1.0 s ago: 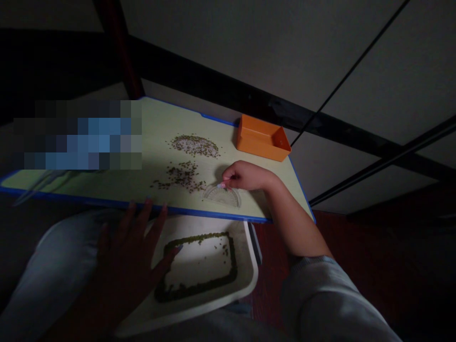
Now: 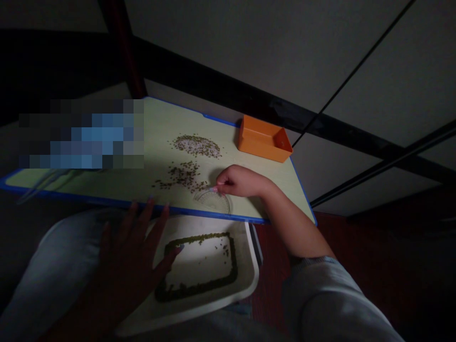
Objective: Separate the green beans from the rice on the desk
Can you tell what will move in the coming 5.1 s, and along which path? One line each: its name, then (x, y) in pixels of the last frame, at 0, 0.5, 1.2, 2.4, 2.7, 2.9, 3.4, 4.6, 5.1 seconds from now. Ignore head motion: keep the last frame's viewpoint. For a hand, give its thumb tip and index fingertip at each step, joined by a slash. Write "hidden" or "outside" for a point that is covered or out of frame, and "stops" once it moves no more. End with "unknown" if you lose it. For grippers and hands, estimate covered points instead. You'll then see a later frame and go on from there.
clear plastic protractor: (214, 198) (222, 193) (230, 188) (229, 187) (226, 186) (226, 187) (227, 189) (223, 190) (228, 187)
right hand: (214, 191)/(225, 198) (224, 185)/(234, 191) (232, 181)/(240, 187) (229, 179)/(239, 185) (227, 179)/(236, 186) (226, 181)/(236, 186) (226, 181)/(236, 187) (223, 183)/(232, 190) (229, 179)/(238, 186)

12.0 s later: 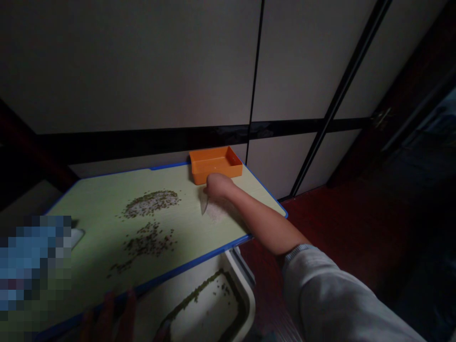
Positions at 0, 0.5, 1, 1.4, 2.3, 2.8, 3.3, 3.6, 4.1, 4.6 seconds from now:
clear plastic protractor: (204, 200) (194, 198) (191, 198) (175, 212) (135, 236) (159, 236) (177, 240) (176, 235) (193, 213) (205, 213)
scattered mix of green beans and rice: (147, 243) (147, 243) (147, 243) (147, 243) (149, 247) (147, 250) (151, 252) (151, 252) (155, 250) (155, 250)
right hand: (205, 191)/(208, 189) (197, 189)/(201, 190) (193, 191)/(199, 194) (174, 206)/(182, 207) (131, 233)/(143, 229) (155, 239)/(167, 231) (177, 243)/(186, 234) (179, 233)/(187, 228) (198, 205)/(210, 210) (204, 205)/(216, 210)

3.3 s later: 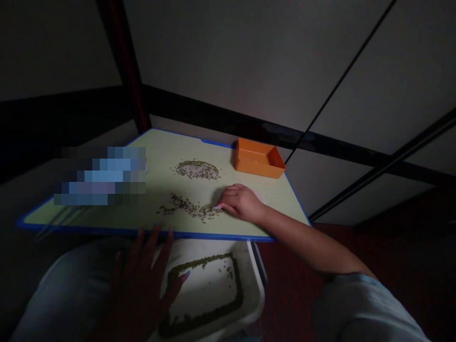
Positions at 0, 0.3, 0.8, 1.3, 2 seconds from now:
clear plastic protractor: (213, 209) (214, 204) (233, 192) (241, 197) (240, 199)
right hand: (214, 211)/(219, 208) (219, 204)/(223, 203) (239, 187)/(246, 197) (243, 190)/(251, 199) (242, 191)/(250, 201)

